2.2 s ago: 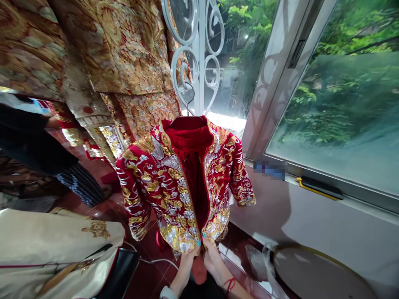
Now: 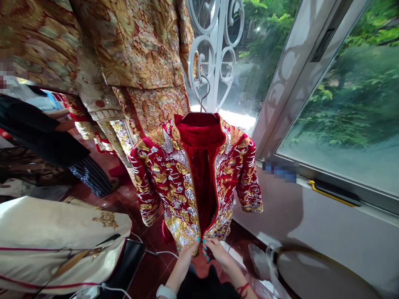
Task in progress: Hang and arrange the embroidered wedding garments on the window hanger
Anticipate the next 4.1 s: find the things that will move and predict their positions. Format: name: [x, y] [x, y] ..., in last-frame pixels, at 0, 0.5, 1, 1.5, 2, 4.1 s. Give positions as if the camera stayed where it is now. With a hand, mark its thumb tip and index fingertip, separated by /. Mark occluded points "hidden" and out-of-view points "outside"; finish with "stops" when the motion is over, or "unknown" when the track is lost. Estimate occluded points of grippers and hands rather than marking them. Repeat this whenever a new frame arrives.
left hand: [198, 241]/[197, 238] [198, 247]/[194, 251] [193, 229]/[197, 227] [194, 214]/[193, 206] [197, 199]/[197, 198] [145, 130]/[148, 137]
right hand: [203, 240]/[205, 249] [202, 225]/[206, 233] unknown

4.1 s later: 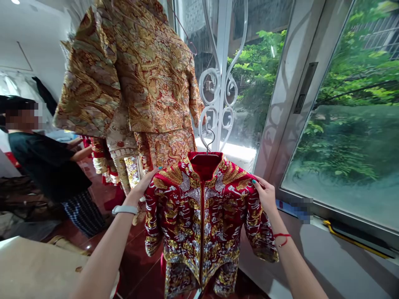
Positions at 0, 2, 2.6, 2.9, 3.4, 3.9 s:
left hand: [160, 168]/[160, 174] [178, 261]/[182, 252] [150, 198]/[143, 185] [149, 193]/[148, 189] [186, 186]/[184, 172] [215, 227]/[222, 213]
right hand: [253, 181]/[250, 176] [238, 242]/[242, 231] [254, 188]/[255, 183] [258, 183]/[254, 183] [234, 170]/[232, 162] [236, 173]/[234, 163]

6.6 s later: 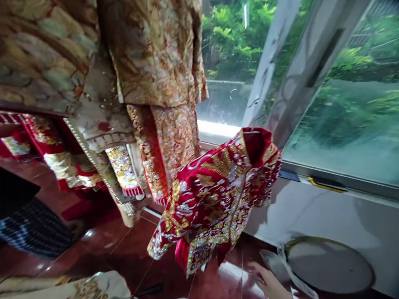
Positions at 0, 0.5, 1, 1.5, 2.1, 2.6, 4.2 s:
wooden hanger with black arms: hidden hidden [286, 249] [293, 220] [267, 128] [249, 139] [233, 175]
right hand: [252, 273]/[247, 267] [287, 228]/[266, 216] outside/[370, 178] [358, 186]/[318, 159] [334, 130]/[307, 120] [315, 146]/[291, 130] unknown

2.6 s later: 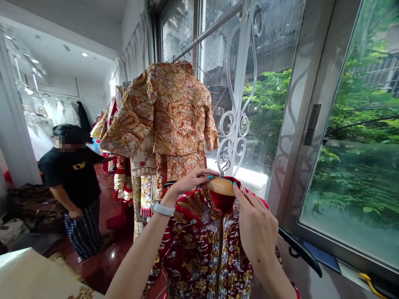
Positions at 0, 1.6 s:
wooden hanger with black arms: [223, 187] [226, 222]

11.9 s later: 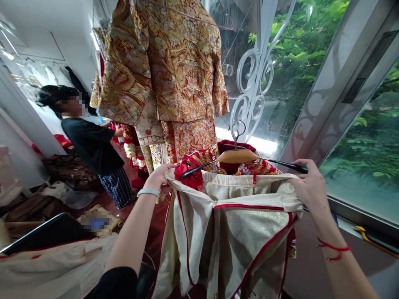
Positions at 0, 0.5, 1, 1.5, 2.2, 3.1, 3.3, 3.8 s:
wooden hanger with black arms: [237, 156] [238, 156] [240, 158] [234, 159] [227, 154] [226, 158] [235, 157] [234, 157]
cream skirt with red trim: [228, 233] [223, 241] [222, 232] [228, 232] [229, 226] [245, 226] [252, 235] [250, 234]
right hand: [288, 177]/[292, 164] [295, 190]/[298, 172] [296, 181]/[301, 168] [288, 191]/[289, 174] [283, 187]/[284, 172] [332, 183]/[309, 152] [349, 195]/[319, 176] unknown

